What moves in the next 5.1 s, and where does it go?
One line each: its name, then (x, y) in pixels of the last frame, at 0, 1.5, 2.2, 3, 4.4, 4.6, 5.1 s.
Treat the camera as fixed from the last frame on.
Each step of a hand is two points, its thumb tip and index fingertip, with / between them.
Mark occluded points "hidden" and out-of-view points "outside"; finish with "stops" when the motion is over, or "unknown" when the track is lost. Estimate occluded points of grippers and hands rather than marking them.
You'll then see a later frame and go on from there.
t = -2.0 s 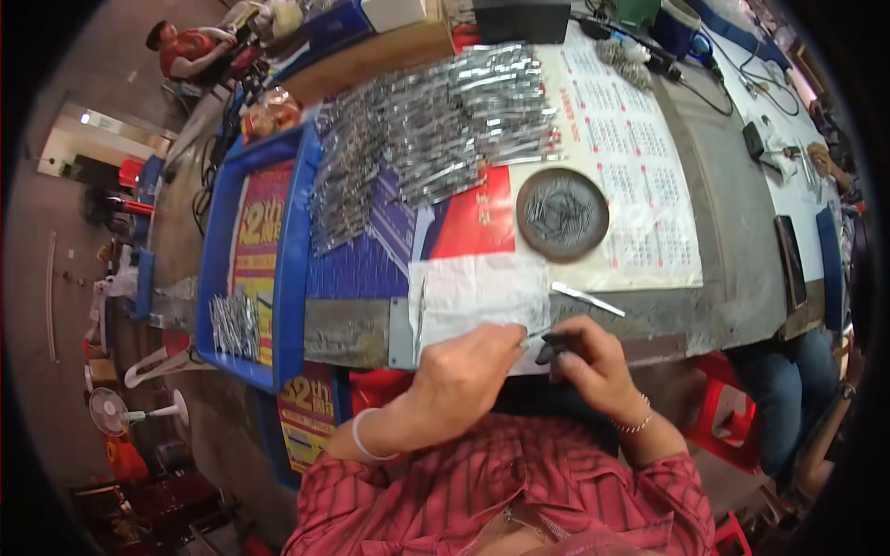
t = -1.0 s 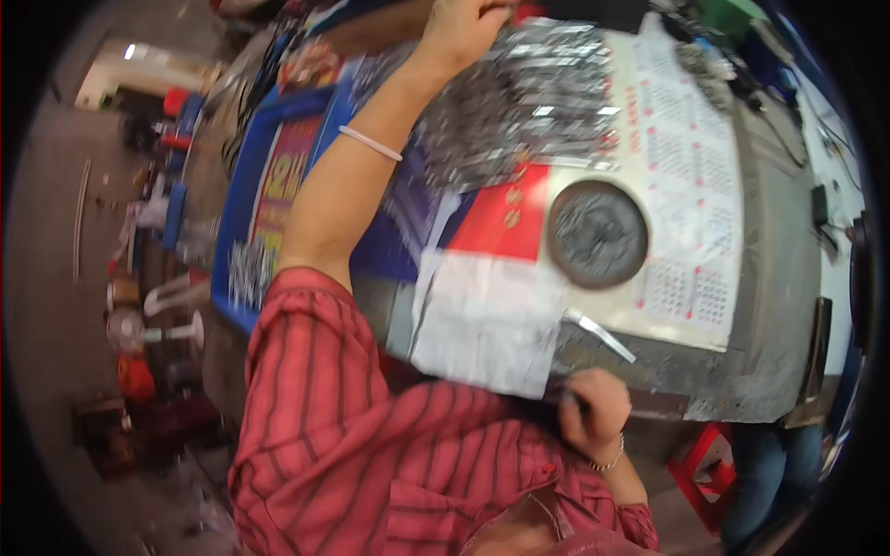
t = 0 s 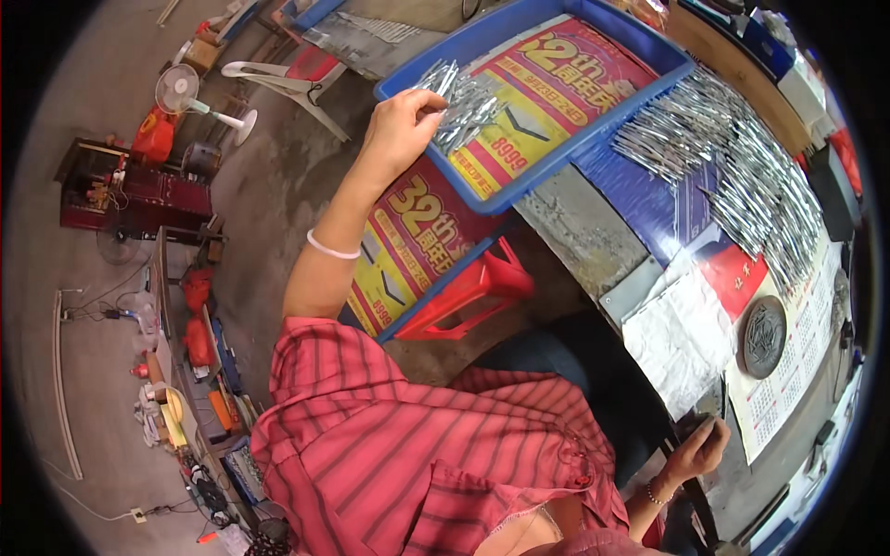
bunch of silver metal compasses: (466, 114) (481, 101) (480, 102) (644, 75) (658, 227) stops
left hand: (441, 114)/(441, 104) (482, 116)/(480, 99) (481, 95)/(483, 83) (623, 84)/(631, 62) (637, 182)/(640, 172) (640, 183)/(634, 175) (643, 169)/(641, 166)
right hand: (709, 423)/(710, 418) (702, 427)/(701, 423) (699, 425)/(703, 421) (699, 421)/(703, 418) (698, 414)/(701, 415) (697, 414)/(701, 415) (775, 378)/(779, 374)

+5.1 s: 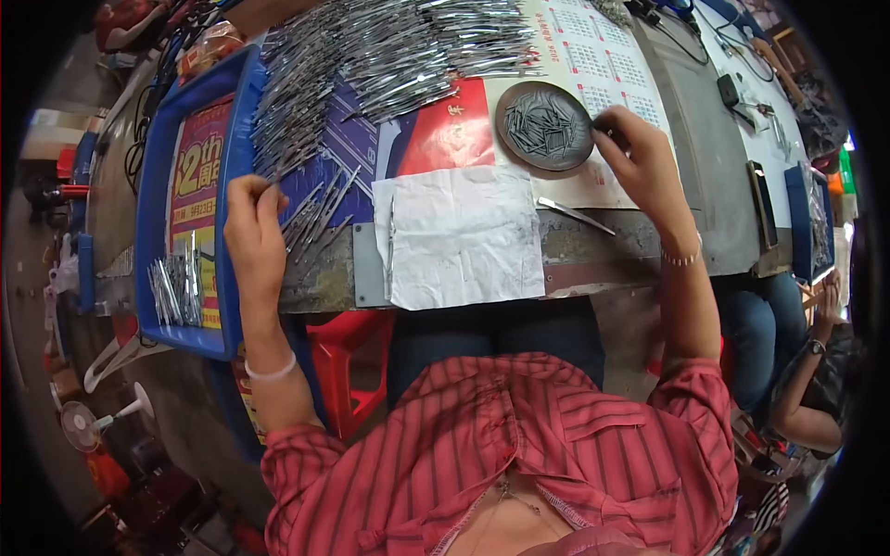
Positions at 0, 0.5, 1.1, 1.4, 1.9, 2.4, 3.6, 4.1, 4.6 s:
silver metal compass: (275, 182) (404, 313) (484, 306) (519, 290) (519, 301) (513, 302) (506, 301) (497, 296) (312, 226)
left hand: (271, 189)/(270, 188) (407, 329)/(406, 286) (473, 323)/(494, 292) (503, 303)/(515, 283) (505, 313)/(510, 299) (501, 313)/(503, 297) (481, 319)/(484, 297) (474, 324)/(477, 294) (326, 230)/(319, 214)
right hand: (600, 136)/(601, 127) (562, 101)/(565, 90) (598, 173)/(589, 142) (555, 263)/(552, 252) (548, 264)/(546, 265) (544, 271)/(542, 265) (534, 281)/(527, 281) (520, 276)/(520, 282) (542, 268)/(537, 268)

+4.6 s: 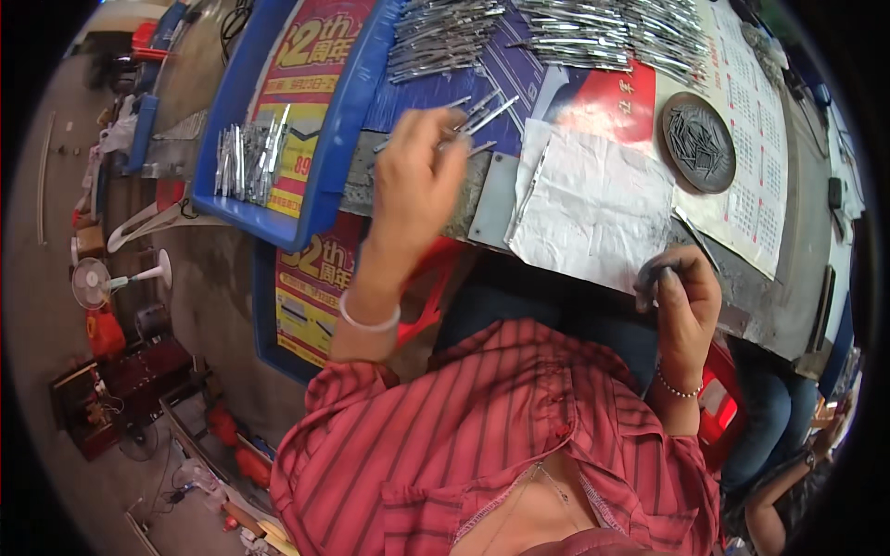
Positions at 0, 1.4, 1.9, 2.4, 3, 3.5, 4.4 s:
silver metal compass: (448, 136) (443, 212) (527, 274) (553, 273) (575, 295) (572, 294) (569, 326)
silver metal compass: hidden (491, 190) (561, 278) (590, 272) (613, 292) (610, 291) (596, 305)
left hand: (462, 146)/(459, 127) (478, 212)/(479, 184) (562, 289)/(551, 277) (580, 284)/(577, 267) (590, 303)/(596, 284) (584, 303)/(592, 283) (570, 309)/(582, 289)
right hand: (664, 272)/(657, 269) (762, 227)/(767, 221) (721, 137)/(725, 129) (726, 180)/(726, 157) (660, 299)/(655, 268) (655, 295)/(651, 261) (635, 319)/(640, 291)

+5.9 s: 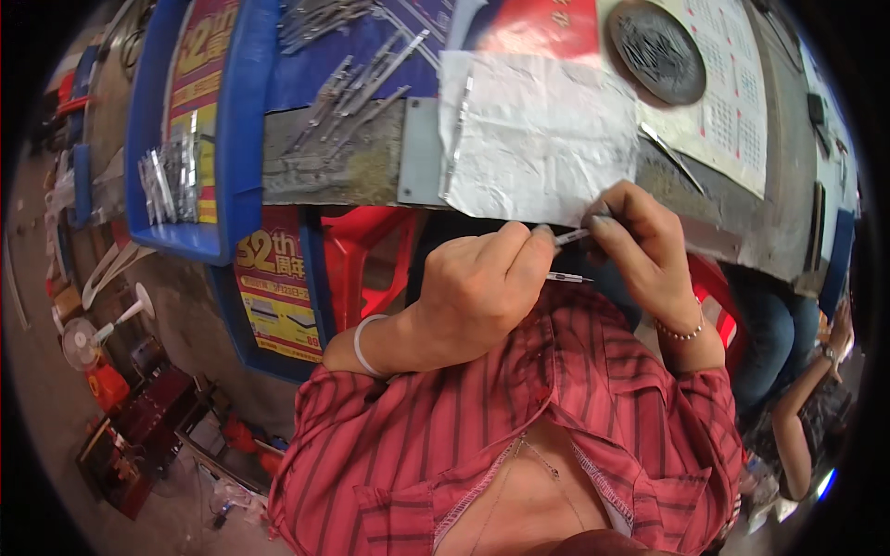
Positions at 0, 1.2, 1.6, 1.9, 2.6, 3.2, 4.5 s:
silver metal compass: (560, 277) hidden (432, 256) (486, 262) (533, 260) (538, 273) (545, 314)
silver metal compass: (567, 238) hidden (439, 252) (493, 260) (541, 257) (544, 271) (533, 318)
silver metal compass: hidden (334, 137) (479, 222) (536, 230) (579, 248) (588, 257) (574, 287)
left hand: (538, 255)/(543, 235) (356, 138)/(346, 137) (473, 253)/(472, 205) (518, 258)/(527, 215) (574, 270)/(574, 243) (573, 283)/(575, 258) (561, 313)/(564, 287)
right hand: (601, 224)/(598, 225) (721, 100)/(724, 91) (681, 57)/(682, 45) (690, 59)/(696, 51) (676, 171)/(670, 160) (628, 224)/(620, 220) (599, 273)/(603, 264)

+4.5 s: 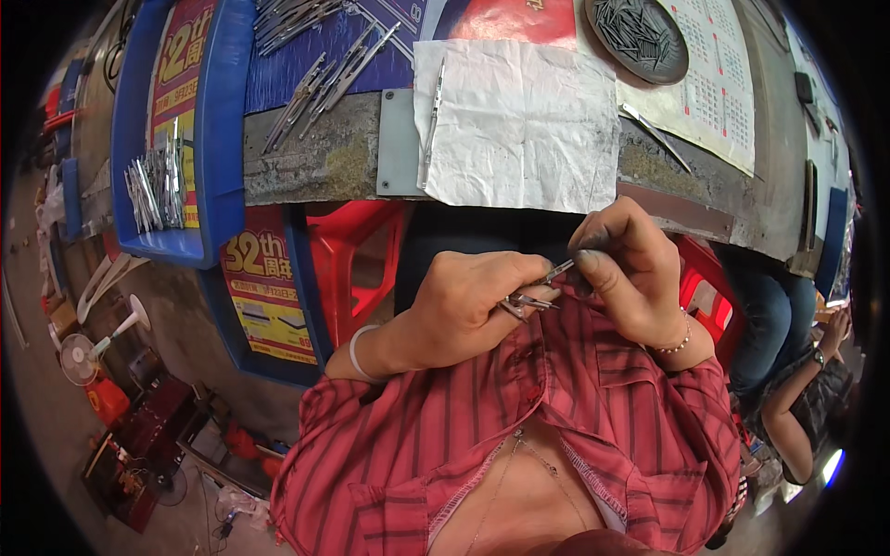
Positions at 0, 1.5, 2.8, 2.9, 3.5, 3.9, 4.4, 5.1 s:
silver metal compass: (556, 272) outside hidden hidden hidden hidden hidden hidden
silver metal compass: hidden hidden hidden hidden (305, 85) (299, 95) (337, 171) (533, 203)
left hand: (545, 301)/(546, 273) outside unknown
right hand: (581, 256)/(586, 247) (671, 204)/(678, 195) (654, 201)/(666, 194) (658, 200)/(669, 193) (675, 190)/(676, 184) (688, 110)/(693, 99) (640, 19)/(648, 14) (620, 193)/(608, 170)

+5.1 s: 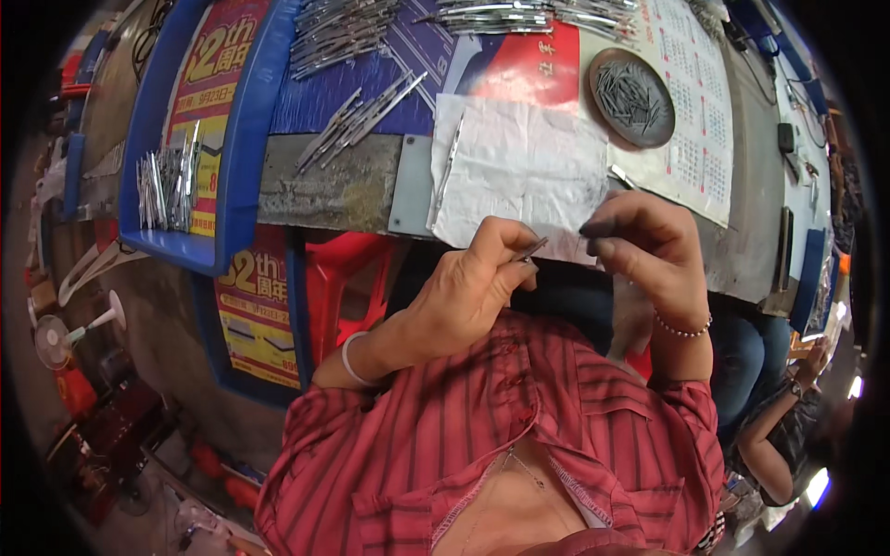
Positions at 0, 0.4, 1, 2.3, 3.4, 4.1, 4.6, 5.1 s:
silver metal compass: (528, 252) (541, 269) (536, 267) (534, 269) (317, 111) (308, 124) (303, 133) (276, 151)
silver metal compass: hidden hidden hidden hidden hidden hidden (318, 118) (296, 119)
left hand: (524, 264)/(529, 235) (528, 279)/(526, 261) (523, 277)/(522, 260) (514, 285)/(515, 268) (321, 112)/(317, 102) (315, 127)/(308, 117) (314, 133)/(307, 117) (301, 142)/(299, 115)
right hand: (605, 246)/(596, 226) (589, 270)/(581, 237) (579, 269)/(576, 237) (555, 261)/(562, 264) (595, 274)/(595, 271) (655, 94)/(658, 85) (670, 109)/(673, 100) (616, 227)/(614, 207)

